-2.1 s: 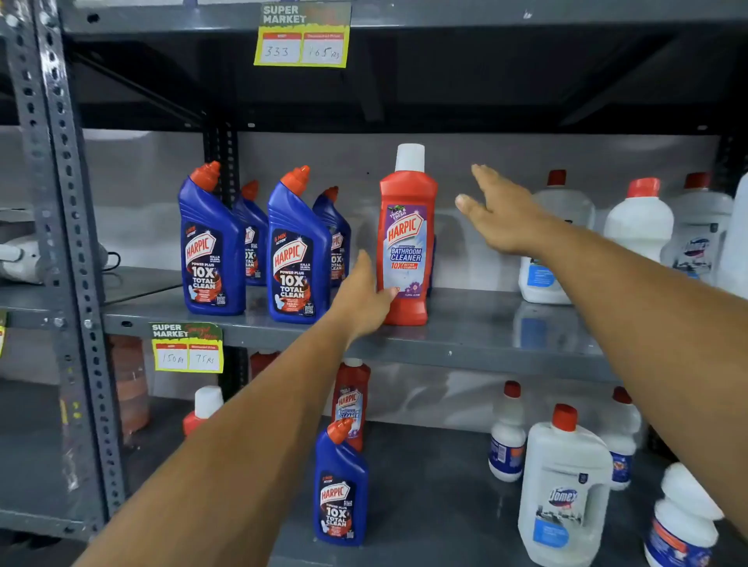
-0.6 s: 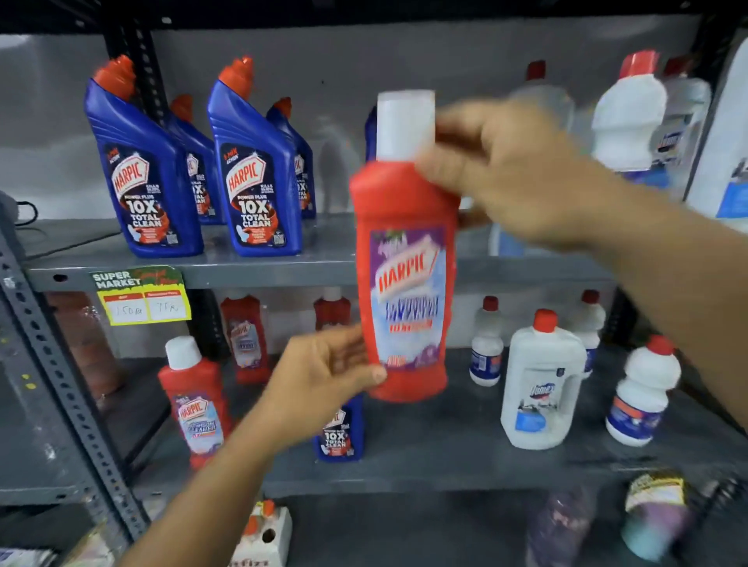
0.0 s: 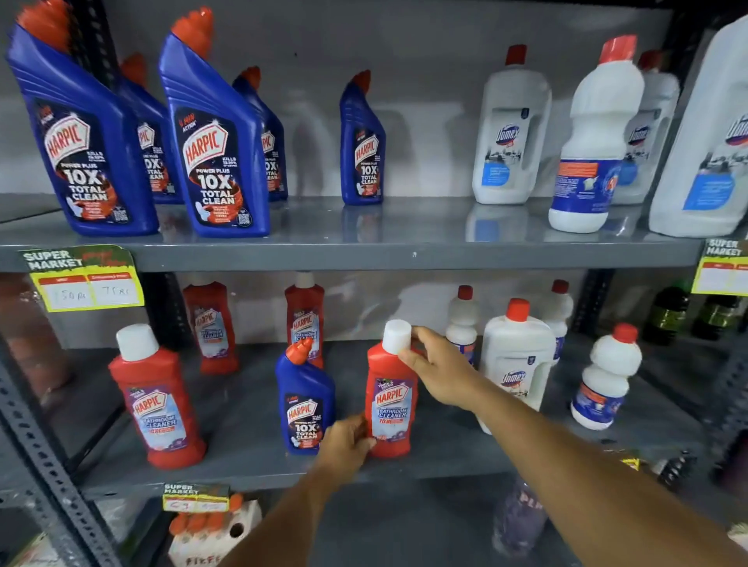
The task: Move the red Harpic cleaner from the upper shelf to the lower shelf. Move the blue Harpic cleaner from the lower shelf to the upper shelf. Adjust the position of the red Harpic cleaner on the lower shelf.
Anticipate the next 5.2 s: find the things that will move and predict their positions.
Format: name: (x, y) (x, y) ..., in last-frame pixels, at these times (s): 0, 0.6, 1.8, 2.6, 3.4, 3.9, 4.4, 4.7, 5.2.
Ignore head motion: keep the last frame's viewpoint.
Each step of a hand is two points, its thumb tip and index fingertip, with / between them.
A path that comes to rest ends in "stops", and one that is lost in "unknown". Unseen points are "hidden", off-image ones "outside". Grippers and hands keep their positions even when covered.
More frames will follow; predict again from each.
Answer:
red Harpic bottle with white cap: (392, 394) (378, 388) (378, 388) (378, 388) (383, 387) (317, 389) (296, 387) (297, 387) (350, 390)
blue Harpic bottle with orange cap: (305, 401) (305, 401) (329, 244) (368, 147) stops
left hand: (372, 441)/(378, 419) (275, 469)/(259, 432) (318, 346)/(326, 300) (357, 220)/(352, 194) (379, 432)/(375, 403) (319, 434)/(317, 409) (302, 432)/(301, 406) (303, 434)/(300, 407) (435, 461)/(412, 419)
right hand: (396, 349)/(398, 331) (327, 361)/(322, 324) (346, 168)/(323, 136) (381, 86)/(371, 79) (391, 355)/(394, 333) (324, 355)/(332, 332) (305, 354)/(315, 332) (304, 356)/(315, 334) (512, 343)/(504, 324)

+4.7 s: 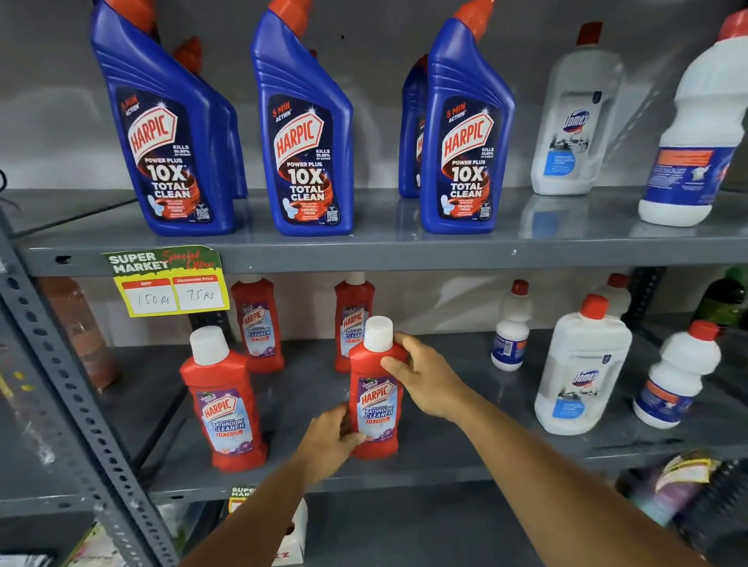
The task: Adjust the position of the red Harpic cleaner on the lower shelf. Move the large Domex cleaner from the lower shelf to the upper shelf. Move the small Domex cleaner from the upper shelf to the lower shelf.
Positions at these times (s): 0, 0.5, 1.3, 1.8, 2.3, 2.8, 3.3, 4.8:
red Harpic bottle with white cap: (376, 392) (439, 395) stops
large white Domex bottle with handle: (582, 368) (582, 368) (588, 371) outside (657, 100) (682, 98) stops
small white bottle with red cap: (699, 124) (699, 124) (699, 124) (699, 124) (699, 124) (699, 124) (712, 128) (598, 393)
left hand: (370, 437)/(362, 408) (516, 465)/(481, 420) (578, 386)/(569, 366) outside/(733, 287) (628, 97)/(631, 80) (713, 102)/(690, 75) (738, 207)/(691, 187) (602, 443)/(565, 409)
right hand: (380, 358)/(384, 334) (597, 343)/(587, 323) (617, 367)/(608, 343) outside (695, 77)/(690, 62) outside/(747, 22) (739, 31)/(730, 37) (598, 354)/(592, 337)

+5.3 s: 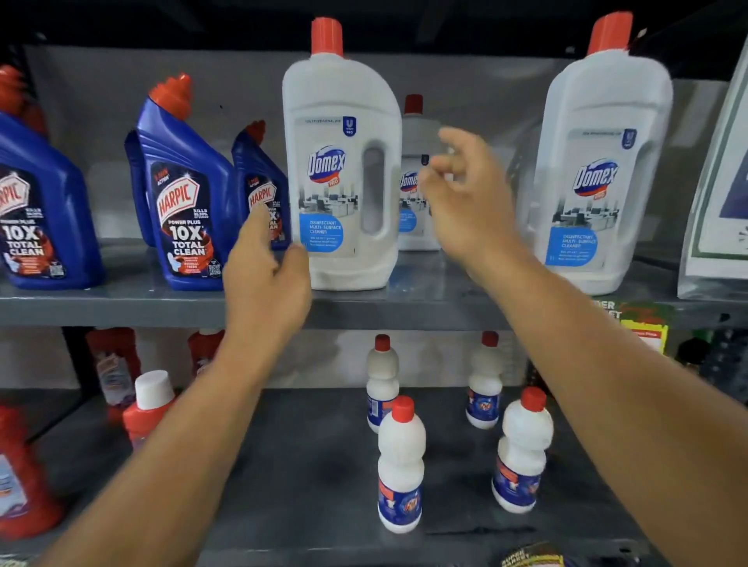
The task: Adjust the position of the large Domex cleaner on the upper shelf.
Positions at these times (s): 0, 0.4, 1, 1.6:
large white Domex bottle with handle: (342, 164) (375, 167) (422, 168) (420, 163)
left hand: (300, 249)/(295, 222) (335, 256)/(348, 255) (377, 257)/(394, 234) (377, 526)/(400, 521)
right hand: (417, 179)/(427, 142) (422, 194)/(418, 157) (464, 192)/(471, 144) (408, 516)/(411, 498)

